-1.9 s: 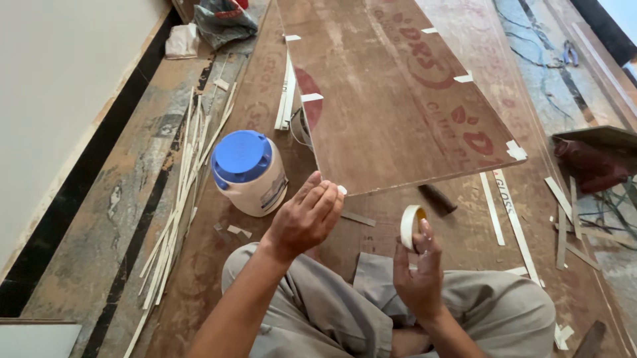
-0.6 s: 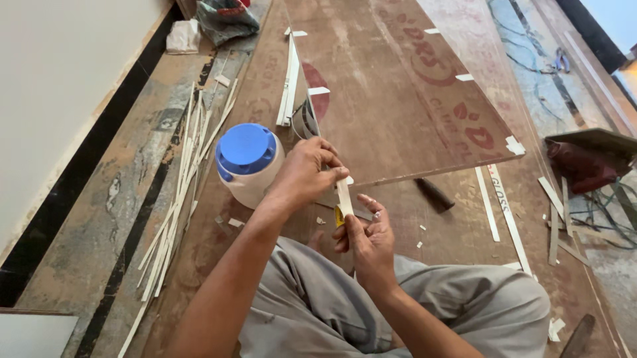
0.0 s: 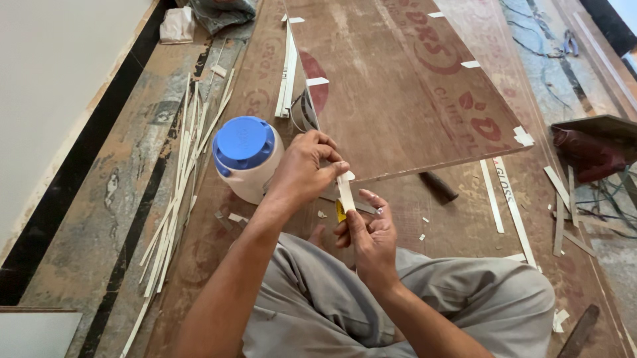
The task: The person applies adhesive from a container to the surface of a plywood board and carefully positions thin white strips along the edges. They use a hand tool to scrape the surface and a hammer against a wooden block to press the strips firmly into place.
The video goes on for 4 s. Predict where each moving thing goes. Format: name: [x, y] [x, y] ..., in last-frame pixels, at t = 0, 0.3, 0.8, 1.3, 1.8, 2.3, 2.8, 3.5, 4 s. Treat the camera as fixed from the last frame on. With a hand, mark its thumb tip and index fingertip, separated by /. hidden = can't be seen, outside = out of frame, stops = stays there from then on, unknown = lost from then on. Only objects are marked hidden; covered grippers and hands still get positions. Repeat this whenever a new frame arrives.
roll of masking tape: [342, 209] [342, 208] [343, 205] hidden hidden hidden [372, 247] [386, 246] [448, 215]
left hand: [345, 169]/[338, 164] [345, 169]/[339, 164] [348, 158]/[339, 150] [343, 188]/[338, 152] [337, 177]/[335, 152] [335, 175]/[335, 155] [346, 201]/[322, 159] [353, 231]/[329, 197] [460, 231]/[445, 197]

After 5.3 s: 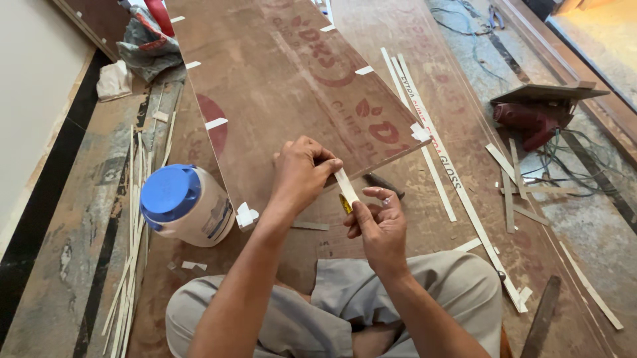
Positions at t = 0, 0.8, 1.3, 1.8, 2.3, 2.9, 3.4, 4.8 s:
roll of masking tape: [347, 202] [345, 205] hidden hidden hidden hidden hidden [339, 237]
plywood board with taped edges: [283, 76] [283, 69] [279, 73] [274, 70] [266, 70] [270, 71] [269, 71] [258, 70]
left hand: [339, 162]/[333, 160] [337, 195]/[339, 164] [329, 183]/[332, 159] [329, 179]/[325, 158] [319, 178]/[313, 162] [321, 179]/[315, 160] [324, 177]/[317, 160] [314, 171]/[310, 170]
right hand: [357, 203]/[364, 192] [354, 199]/[356, 189] [337, 179]/[339, 169] [347, 175]/[336, 168] [327, 184]/[331, 171] [322, 188]/[321, 175] [302, 204]/[299, 184] [416, 136]/[438, 123]

